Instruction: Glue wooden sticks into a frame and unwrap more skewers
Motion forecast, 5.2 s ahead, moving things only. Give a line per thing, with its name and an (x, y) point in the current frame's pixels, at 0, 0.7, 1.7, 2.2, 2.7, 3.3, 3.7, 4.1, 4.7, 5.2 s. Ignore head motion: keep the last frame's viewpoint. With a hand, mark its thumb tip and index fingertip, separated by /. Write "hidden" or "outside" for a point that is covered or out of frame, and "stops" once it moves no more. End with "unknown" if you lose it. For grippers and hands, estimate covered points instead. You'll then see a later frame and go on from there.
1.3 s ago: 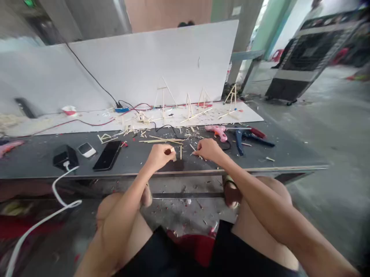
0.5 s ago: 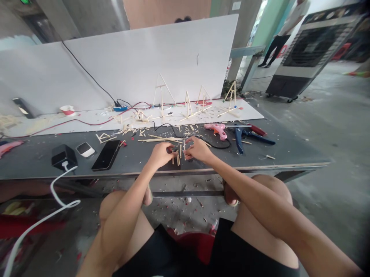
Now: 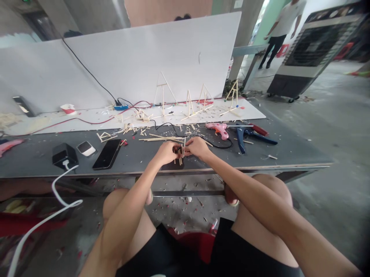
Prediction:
pink hot glue gun: (219, 129) (219, 129) (220, 128) (229, 113) (247, 104) (236, 125) (217, 134) (205, 137) (225, 126) (228, 127)
longer wooden stick: (184, 147) (192, 144) (200, 148) stops
wooden stick: hidden hidden hidden hidden (170, 148) (177, 143) (174, 144) (184, 144) (207, 140) (209, 136)
left hand: (182, 156)/(182, 149) (184, 154)/(183, 150) (175, 154)/(175, 152) (170, 152)/(173, 150) (170, 144)/(172, 143) (178, 134)/(176, 134) (173, 133)/(173, 134) (181, 136)/(178, 135) (164, 138)/(165, 140) (202, 154)/(201, 157)
right hand: (182, 149)/(184, 148) (197, 147)/(195, 147) (220, 130)/(227, 134) (228, 119)/(228, 123) (234, 113)/(235, 115) (222, 131)/(225, 136) (205, 141)/(207, 143) (190, 145)/(197, 147) (206, 135)/(216, 135) (209, 136)/(220, 134)

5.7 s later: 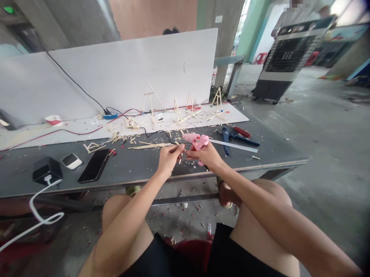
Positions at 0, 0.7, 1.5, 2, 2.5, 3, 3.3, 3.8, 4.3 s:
pink hot glue gun: (197, 141) (192, 140) (191, 145) (204, 140) stops
longer wooden stick: (179, 146) (171, 145) (169, 147) (165, 143) (168, 144) stops
wooden stick: (189, 148) (180, 159) (182, 155) stops
left hand: (185, 144)/(184, 154) (177, 144)/(178, 145) (174, 148)/(174, 153) (161, 145)/(165, 145) (163, 146)/(167, 147) stops
right hand: (184, 152)/(192, 153) (181, 151)/(187, 152) (180, 153)/(186, 156) (194, 148)/(194, 147) (196, 151)/(198, 151) (199, 153)/(203, 153) (198, 153)/(196, 150) (198, 153)/(195, 149) (198, 153)/(194, 148)

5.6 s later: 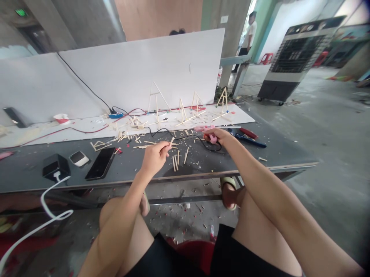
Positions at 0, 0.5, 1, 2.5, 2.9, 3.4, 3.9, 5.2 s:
wooden stick: (186, 155) (186, 155) (186, 155) (191, 145) (192, 146) (188, 143) (188, 145) (189, 146)
left hand: (169, 146)/(172, 148) (168, 147)/(172, 149) (169, 146)/(172, 147) (176, 147)/(177, 147) stops
right hand: (201, 132)/(204, 131) (204, 128)/(204, 131) (193, 145)/(192, 145) (193, 149)/(188, 147) (193, 150)/(187, 146) (192, 149)/(190, 148) (194, 149)/(191, 149) (195, 151)/(191, 151)

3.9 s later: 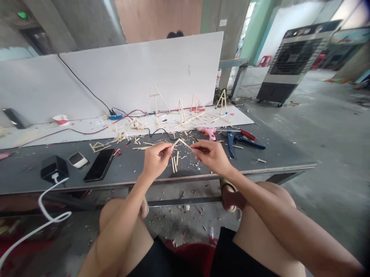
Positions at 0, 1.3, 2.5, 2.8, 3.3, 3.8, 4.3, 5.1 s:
longer wooden stick: (174, 145) (176, 146) (177, 147) (178, 147) (183, 150) (187, 160) stops
wooden stick: (187, 146) (188, 148) (189, 149) (190, 149) (194, 149) (194, 158) stops
left hand: (173, 148)/(175, 148) (176, 149)/(178, 150) (176, 151)/(179, 152) (176, 150)/(180, 150) (183, 154)/(185, 153) (186, 163)/(188, 166) stops
right hand: (193, 151)/(190, 151) (194, 152)/(190, 152) (194, 154)/(189, 154) (195, 153)/(191, 153) (197, 151)/(195, 152) (199, 159)/(196, 161) (195, 158)/(192, 160) (194, 158)/(192, 160)

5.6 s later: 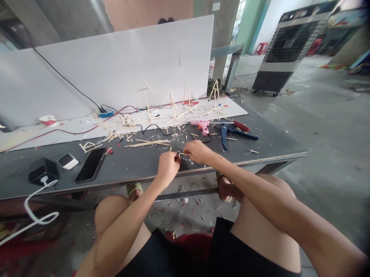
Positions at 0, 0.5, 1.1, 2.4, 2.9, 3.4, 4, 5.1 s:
wooden stick: (184, 155) (184, 155) (189, 156) (192, 163) stops
right hand: (188, 153)/(185, 156) (188, 154)/(186, 154) (192, 155)/(190, 157) (189, 158)/(190, 160) (189, 158)/(190, 159) (189, 159)/(189, 159) (196, 153)/(193, 155) (190, 160)/(191, 163)

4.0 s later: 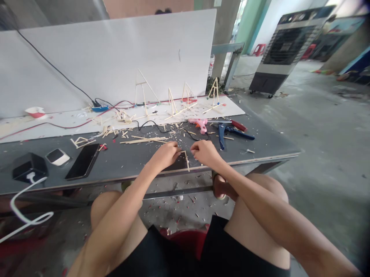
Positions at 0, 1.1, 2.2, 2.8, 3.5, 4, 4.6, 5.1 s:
left hand: (180, 152)/(180, 155) (178, 152)/(177, 158) (163, 156)/(163, 155) (162, 152)/(163, 150) (176, 151)/(178, 156) (176, 151)/(177, 157) (175, 152)/(177, 156) (164, 152)/(160, 155)
right hand: (194, 152)/(190, 153) (187, 158)/(188, 161) (188, 151)/(192, 154) (185, 156)/(189, 158) (185, 158)/(186, 157) (186, 158)/(187, 159) (184, 159)/(186, 159) (200, 126)/(206, 130)

